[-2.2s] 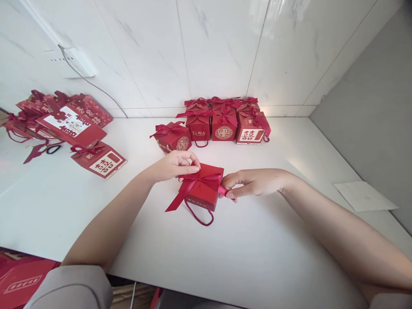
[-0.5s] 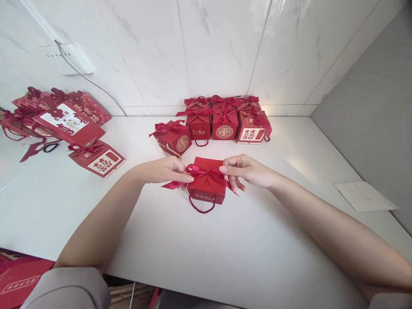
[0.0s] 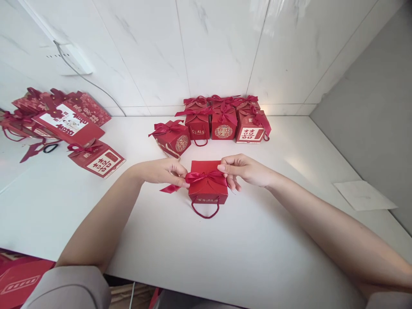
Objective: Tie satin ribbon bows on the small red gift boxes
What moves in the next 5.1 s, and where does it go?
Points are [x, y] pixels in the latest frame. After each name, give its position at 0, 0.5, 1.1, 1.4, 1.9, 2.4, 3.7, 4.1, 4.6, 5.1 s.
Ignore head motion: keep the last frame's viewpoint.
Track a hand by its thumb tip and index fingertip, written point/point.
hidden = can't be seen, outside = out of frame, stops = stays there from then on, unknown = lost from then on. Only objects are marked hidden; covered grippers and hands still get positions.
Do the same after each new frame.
red gift box with satin bow and red cord handles: [208, 181] [208, 181] [211, 173] [216, 173] [201, 177] [201, 179] [204, 182] stops
left hand: [189, 187]/[180, 189] [195, 176]/[193, 174] [198, 168]/[189, 177] [201, 168]/[191, 179] [201, 168]/[185, 171] [203, 173]/[182, 171] [186, 181]/[192, 164] [186, 173]/[191, 172] [184, 172]/[188, 172] [198, 169]/[193, 172]
right hand: [219, 168]/[226, 176] [223, 159]/[225, 163] [203, 206]/[193, 203] [199, 206]/[192, 196] [205, 196]/[204, 195] [216, 208]/[213, 212] [222, 161]/[227, 166] [217, 172]/[221, 177] [216, 171]/[217, 179] [217, 167]/[218, 176]

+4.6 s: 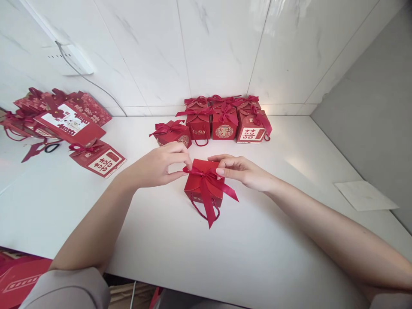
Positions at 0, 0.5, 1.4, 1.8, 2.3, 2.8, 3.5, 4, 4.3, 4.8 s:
red gift box with satin bow and red cord handles: [205, 182] [206, 182] [208, 181] [209, 180] [209, 180] [209, 180] [214, 170] [213, 171] stops
left hand: [185, 171]/[189, 172] [199, 169]/[194, 172] [202, 169]/[188, 183] [203, 169]/[188, 183] [202, 168]/[190, 183] [198, 161]/[190, 176] [194, 168]/[196, 158] [197, 176]/[193, 163] [196, 173]/[198, 165] [196, 169]/[197, 163]
right hand: [217, 171]/[218, 179] [218, 166]/[219, 176] [221, 161]/[222, 163] [226, 178]/[235, 188] [228, 176]/[232, 186] [233, 180]/[240, 185] [235, 180]/[230, 188] [235, 182]/[231, 189] [239, 184]/[234, 191] [248, 188]/[246, 190]

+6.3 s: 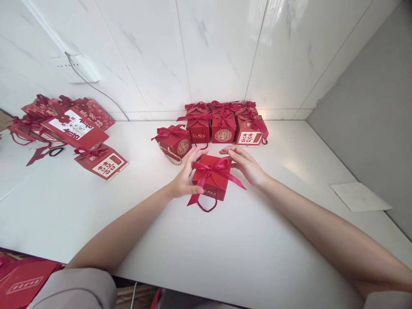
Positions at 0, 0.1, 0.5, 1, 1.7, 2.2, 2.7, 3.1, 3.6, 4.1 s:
red gift box with satin bow and red cord handles: [211, 177] [211, 177] [207, 170] [204, 162] [204, 162] [204, 164] [201, 164] [209, 169] [206, 177] [204, 181]
left hand: [205, 188]/[203, 149] [205, 200]/[201, 150] unknown
right hand: [228, 152]/[223, 153] [230, 152]/[223, 156] [234, 160]/[229, 152] [219, 171]/[215, 152] [218, 175]/[217, 152] [223, 173]/[217, 157] [217, 184]/[227, 144] [215, 187]/[217, 147] [213, 196]/[212, 153] [212, 201]/[206, 160]

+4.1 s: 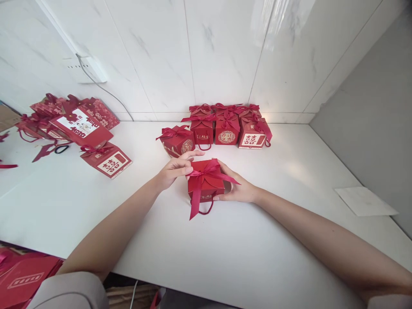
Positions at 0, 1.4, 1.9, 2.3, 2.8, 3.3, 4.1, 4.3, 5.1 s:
red gift box with satin bow and red cord handles: [208, 180] [208, 163] [209, 161] [202, 156] [208, 162] [208, 160] [202, 158] [208, 160] [211, 158]
left hand: [194, 169]/[187, 179] [198, 162]/[205, 156] [195, 161]/[202, 152] [185, 153]/[194, 152] [194, 166]/[202, 156] [198, 166]/[202, 150] [181, 152]/[197, 158] [184, 157]/[202, 161] [193, 174]/[205, 159]
right hand: [215, 201]/[210, 160] [221, 170]/[218, 150] [223, 167]/[220, 148] [218, 181]/[224, 149] [222, 181]/[207, 172] [221, 180]/[210, 170] [219, 181]/[230, 147] [221, 179]/[228, 146] [226, 170]/[228, 147]

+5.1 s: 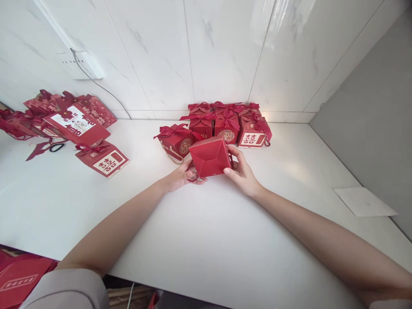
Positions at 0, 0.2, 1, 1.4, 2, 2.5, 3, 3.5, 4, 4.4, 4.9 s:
red gift box with satin bow and red cord handles: [210, 157] [207, 158] [210, 155] [211, 157] [210, 164] [207, 161] [209, 162] [207, 165] [207, 165] [197, 222] outside
left hand: [192, 174]/[204, 158] [200, 177]/[203, 157] [208, 180]/[198, 155] [209, 182]/[200, 156] unknown
right hand: [225, 169]/[227, 147] [221, 175]/[226, 148] [221, 178]/[211, 175] [221, 179]/[215, 180] [231, 159]/[220, 152] [224, 169]/[226, 163] [234, 158]/[232, 155] [240, 150]/[231, 148] [234, 155]/[229, 157] [233, 161]/[230, 161] [232, 167]/[230, 167]

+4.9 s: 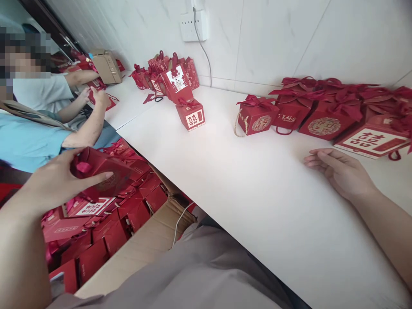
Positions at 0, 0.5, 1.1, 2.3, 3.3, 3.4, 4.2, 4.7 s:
red gift box with satin bow and red cord handles: [103, 175] [117, 218] [134, 174] [135, 173] hidden hidden hidden hidden
red gift box with satin bow and beige rope handles: [256, 116] [256, 116] [256, 116] [256, 116] [256, 116] [256, 116] [256, 116] [265, 177]
left hand: [113, 169]/[86, 152] [126, 211]/[117, 194] [149, 181]/[138, 163] [150, 180]/[143, 162] [182, 122]/[174, 101] [209, 112]/[205, 92] [248, 141]/[262, 130] [258, 165]/[236, 165]
right hand: [317, 154]/[312, 153] [317, 157]/[313, 156] [314, 157]/[310, 156] [313, 156]/[308, 156] [311, 150]/[304, 152] [310, 149]/[304, 151] [317, 141]/[308, 145] [325, 139]/[314, 165]

